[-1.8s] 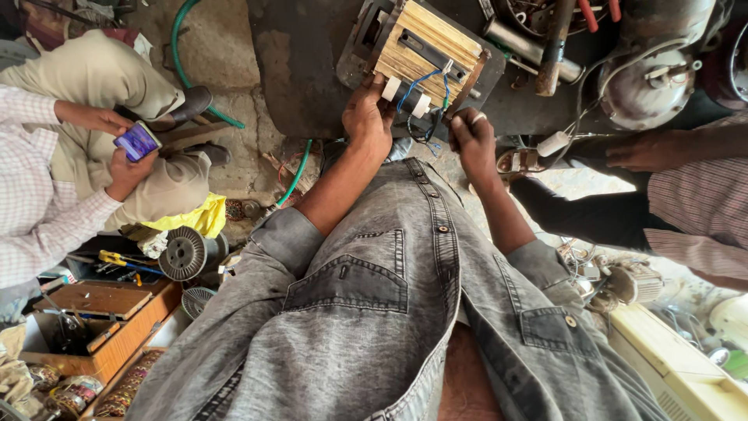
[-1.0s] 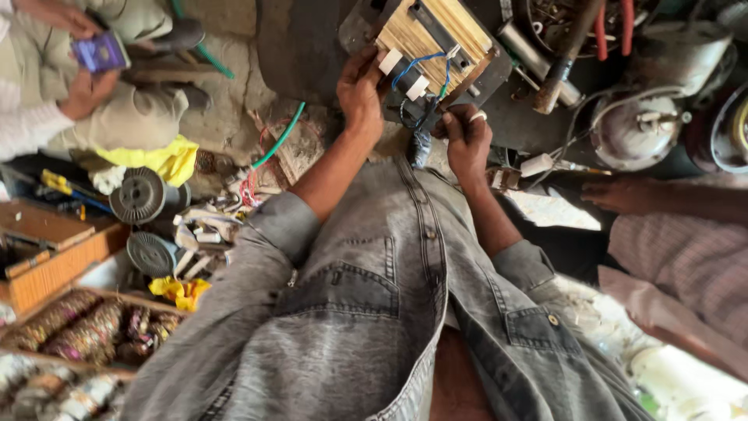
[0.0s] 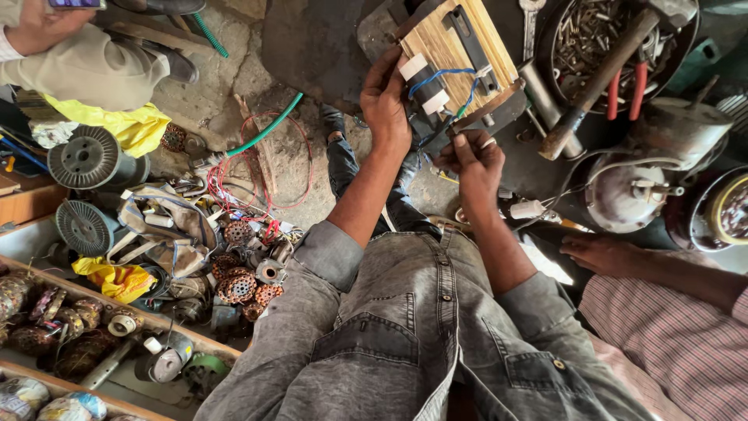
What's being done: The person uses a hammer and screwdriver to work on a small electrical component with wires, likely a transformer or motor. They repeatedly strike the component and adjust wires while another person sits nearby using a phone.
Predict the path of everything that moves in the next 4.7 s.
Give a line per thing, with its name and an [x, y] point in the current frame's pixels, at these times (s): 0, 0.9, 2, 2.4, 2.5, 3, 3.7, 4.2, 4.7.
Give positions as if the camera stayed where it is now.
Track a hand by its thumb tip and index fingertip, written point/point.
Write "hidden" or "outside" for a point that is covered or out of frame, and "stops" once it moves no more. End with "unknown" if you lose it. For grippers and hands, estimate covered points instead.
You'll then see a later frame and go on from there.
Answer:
screwdriver with green and yellow handle: hidden hidden hidden hidden [320, 62] [355, 100] [370, 107] [357, 104] [364, 96]
right hand: [459, 137]/[454, 140] [455, 138]/[452, 139] [406, 139]/[409, 139] [436, 145]/[434, 145] [445, 142]/[441, 142] [463, 134]/[461, 135] [458, 139]/[453, 142] [450, 139]/[443, 142] [440, 141]/[442, 144]

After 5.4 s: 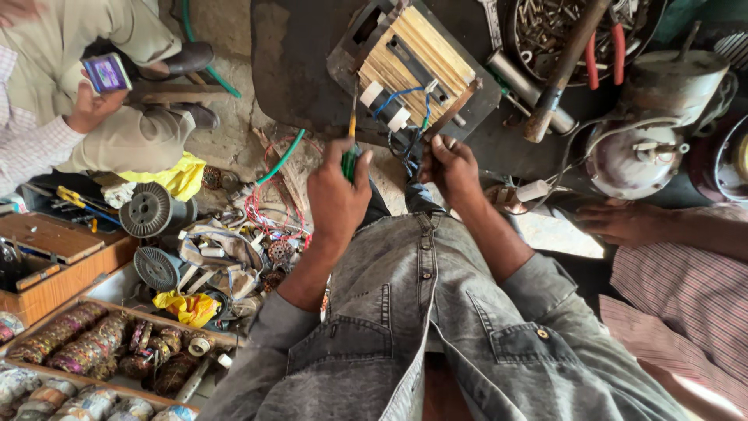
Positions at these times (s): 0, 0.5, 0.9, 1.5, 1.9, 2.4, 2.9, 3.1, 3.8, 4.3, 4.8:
screwdriver with green and yellow handle: [352, 126] [359, 134] [354, 133] [358, 132] [351, 133] [347, 124] [358, 125] [356, 132] [406, 12] [426, 1] outside
left hand: [368, 152]/[353, 144] [368, 165]/[360, 154] [362, 157]/[356, 153] [367, 154]/[359, 155] [359, 155]/[348, 156] [351, 144]/[342, 139] [369, 150]/[365, 139] [363, 159]/[358, 146] [386, 55]/[386, 25] outside outside
right hand: [436, 138]/[428, 146] [435, 141]/[430, 146] [436, 142]/[429, 147] [437, 139]/[428, 150] [430, 147]/[435, 145] [437, 145]/[432, 151] [432, 146]/[436, 147] [431, 145]/[436, 146] [415, 158]/[418, 144] [507, 158]/[518, 166] [522, 201]/[533, 193]

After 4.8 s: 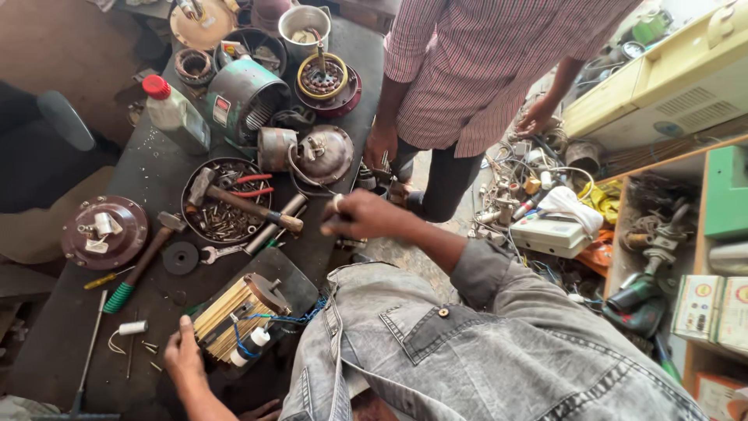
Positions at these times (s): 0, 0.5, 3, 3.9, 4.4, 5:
small electric motor with yellowish ribbed body, capacitor and wires: [237, 319] [236, 318] [252, 327] [238, 331] stops
heavy hammer with wooden handle: [237, 202] [237, 202] hidden hidden [296, 345] [256, 416]
left hand: [185, 317]/[189, 323] [175, 328]/[188, 335] [193, 338]/[201, 344] [173, 353]/[191, 345] [182, 347]/[198, 334] [184, 341]/[203, 327]
right hand: [336, 231]/[336, 220] [432, 234]/[445, 240] [306, 297]/[315, 307] [273, 237]/[281, 233] [298, 342]/[309, 346] [268, 409]/[280, 399]

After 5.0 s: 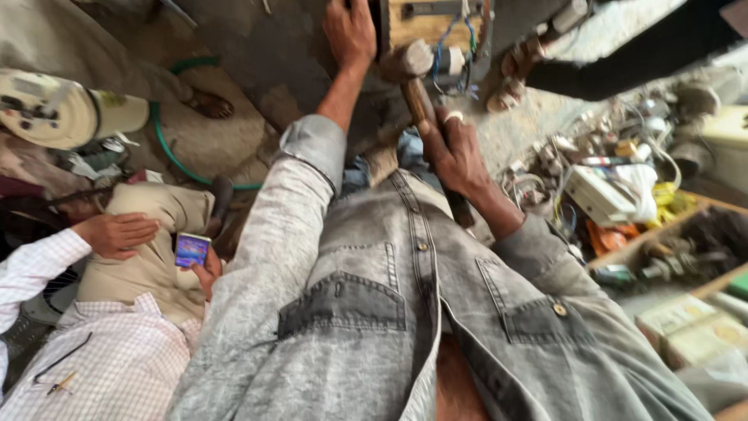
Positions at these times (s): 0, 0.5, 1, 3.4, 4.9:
heavy hammer with wooden handle: [425, 119] [467, 117] [441, 109] hidden hidden
left hand: outside outside/[363, 7] outside/[358, 0] unknown
right hand: [425, 124]/[427, 126] [465, 127]/[461, 128] [437, 117]/[440, 115] [480, 48]/[479, 51] [477, 50]/[474, 61]

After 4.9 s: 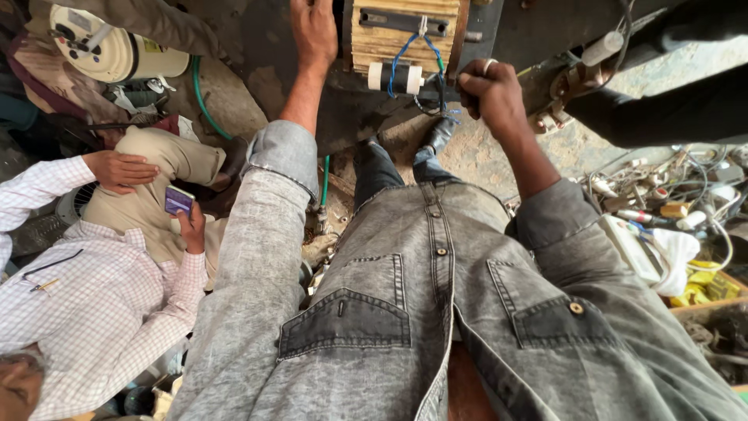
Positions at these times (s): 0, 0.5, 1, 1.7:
small electric motor with yellowish ribbed body, capacitor and wires: [403, 35] [403, 35] [407, 14] [413, 17]
right hand: [465, 76]/[460, 86] [461, 71]/[456, 84] [462, 54]/[468, 69] [467, 44]/[464, 46]

